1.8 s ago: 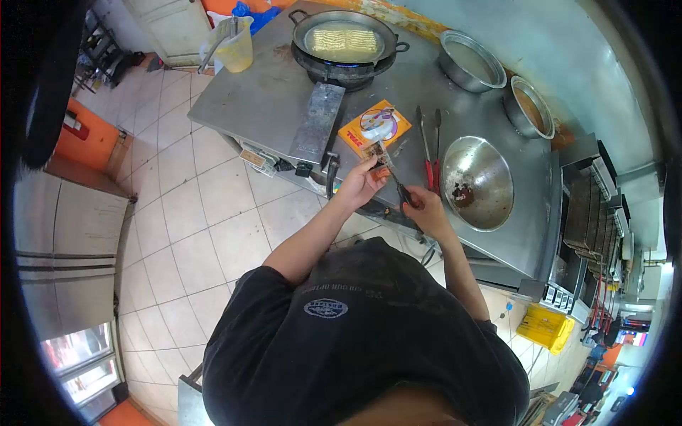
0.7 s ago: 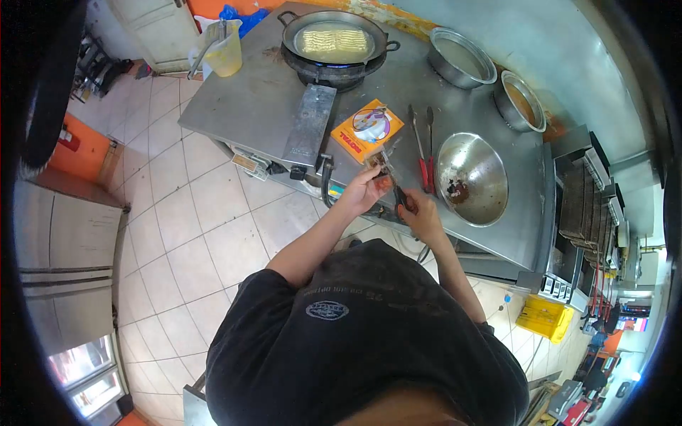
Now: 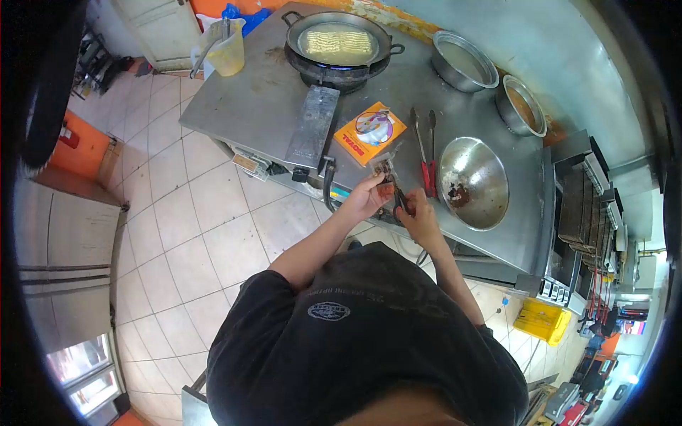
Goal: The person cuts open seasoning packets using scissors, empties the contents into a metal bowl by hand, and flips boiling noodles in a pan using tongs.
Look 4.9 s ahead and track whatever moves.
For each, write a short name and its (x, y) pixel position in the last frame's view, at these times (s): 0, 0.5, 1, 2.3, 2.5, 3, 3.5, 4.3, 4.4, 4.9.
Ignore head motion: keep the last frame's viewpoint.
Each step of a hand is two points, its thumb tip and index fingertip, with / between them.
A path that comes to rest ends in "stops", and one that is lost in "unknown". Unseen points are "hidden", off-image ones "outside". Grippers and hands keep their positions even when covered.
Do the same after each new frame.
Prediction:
scissors with red and black handles: (399, 195) (401, 195) (401, 194) (406, 182) (415, 175) (405, 181) (427, 194) stops
small clear seasoning sauce packet: (384, 176) (386, 178) (387, 180) (393, 180) (387, 181) (416, 152) (487, 195) (488, 184) stops
left hand: (382, 174)/(387, 172) (383, 178)/(389, 174) (383, 180)/(391, 177) (389, 179)/(396, 178) (383, 174)/(388, 173) (415, 147)/(418, 147) (480, 187)/(480, 185) (482, 179)/(483, 179) (483, 179)/(482, 179) (490, 188)/(488, 184)
right hand: (398, 211)/(410, 198) (400, 209)/(411, 198) (401, 207)/(417, 192) (409, 189)/(426, 175) (413, 184)/(425, 174) (399, 195)/(409, 193) (496, 194)/(497, 190) (485, 194)/(485, 187) (485, 198)/(485, 190) (485, 197)/(488, 192)

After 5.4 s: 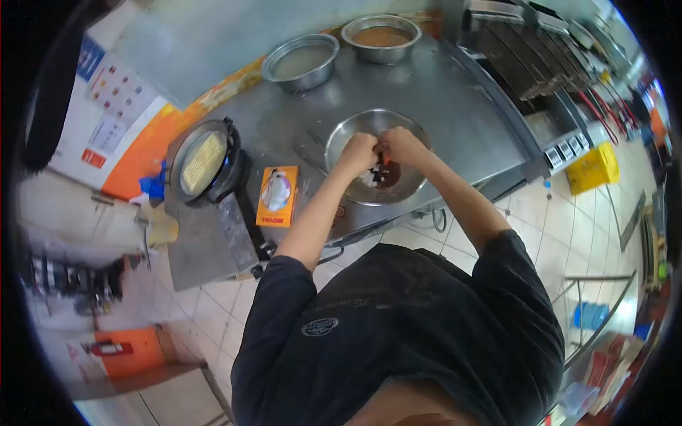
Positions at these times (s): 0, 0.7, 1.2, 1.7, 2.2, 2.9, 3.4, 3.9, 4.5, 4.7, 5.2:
left hand: (375, 151)/(371, 149) (365, 152)/(367, 149) (366, 152)/(367, 148) (372, 154)/(372, 150) (376, 150)/(372, 144) (302, 187)/(299, 184) (301, 185)/(297, 183) (296, 185)/(297, 185) (303, 183)/(303, 183) stops
right hand: (387, 153)/(378, 148) (386, 154)/(378, 146) (378, 155)/(379, 148) (385, 148)/(386, 143) (385, 143)/(387, 140) (383, 156)/(386, 155) stops

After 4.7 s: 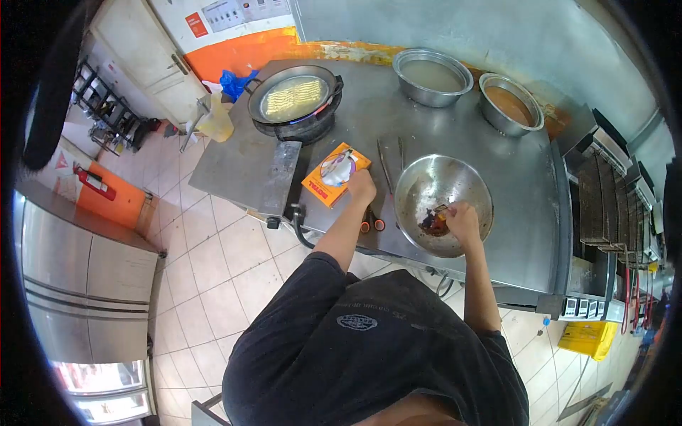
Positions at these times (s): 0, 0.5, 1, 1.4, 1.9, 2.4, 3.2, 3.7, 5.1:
small clear seasoning sauce packet: (443, 212) (446, 209) (444, 206) (443, 209) (442, 205) (455, 199) (502, 261) outside hidden
left hand: (366, 180)/(366, 179) (365, 182)/(366, 179) (367, 185)/(366, 183) (349, 203)/(346, 203) (345, 232)/(348, 227) (342, 244)/(348, 239) (400, 265)/(402, 264) outside unknown
right hand: (447, 211)/(449, 210) (449, 211)/(451, 212) (447, 208)/(449, 207) (448, 210)/(449, 209) (446, 205)/(450, 206) (457, 202)/(459, 204) (501, 269)/(499, 264) outside unknown

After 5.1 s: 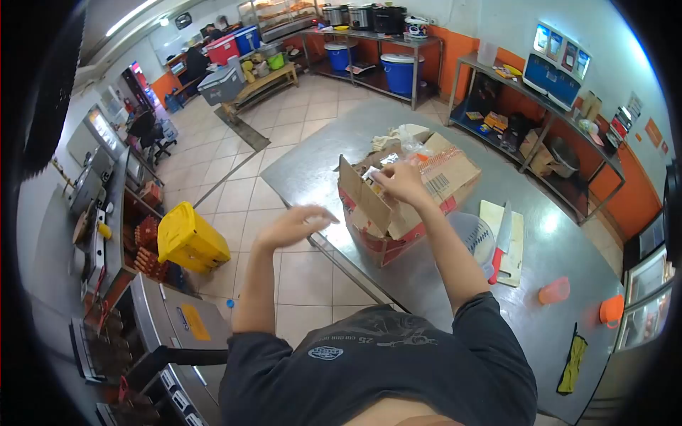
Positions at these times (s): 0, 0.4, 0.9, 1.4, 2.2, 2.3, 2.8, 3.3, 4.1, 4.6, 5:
left hand: (326, 223)/(332, 223) (343, 335)/(334, 340) (362, 413)/(364, 414) unknown
right hand: (378, 174)/(386, 175) (421, 166)/(396, 173) (326, 321)/(306, 341) outside unknown

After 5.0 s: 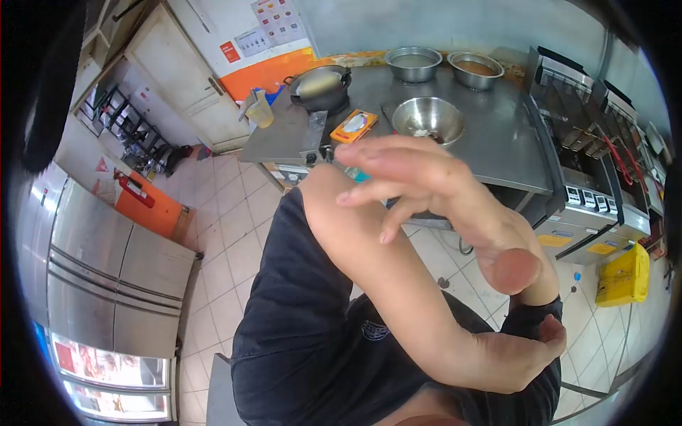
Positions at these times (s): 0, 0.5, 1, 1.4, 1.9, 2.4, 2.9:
left hand: (495, 333)/(533, 311) (505, 332)/(538, 310) (516, 347)/(545, 328) (521, 353)/(546, 335) (521, 358)/(542, 340) (532, 343)/(547, 326) (476, 294)/(487, 276)
right hand: (528, 219)/(351, 124) (550, 308)/(414, 144) (522, 341)/(358, 159) (495, 340)/(356, 173) (512, 318)/(359, 173) (492, 272)/(372, 176) (355, 180)/(303, 166)

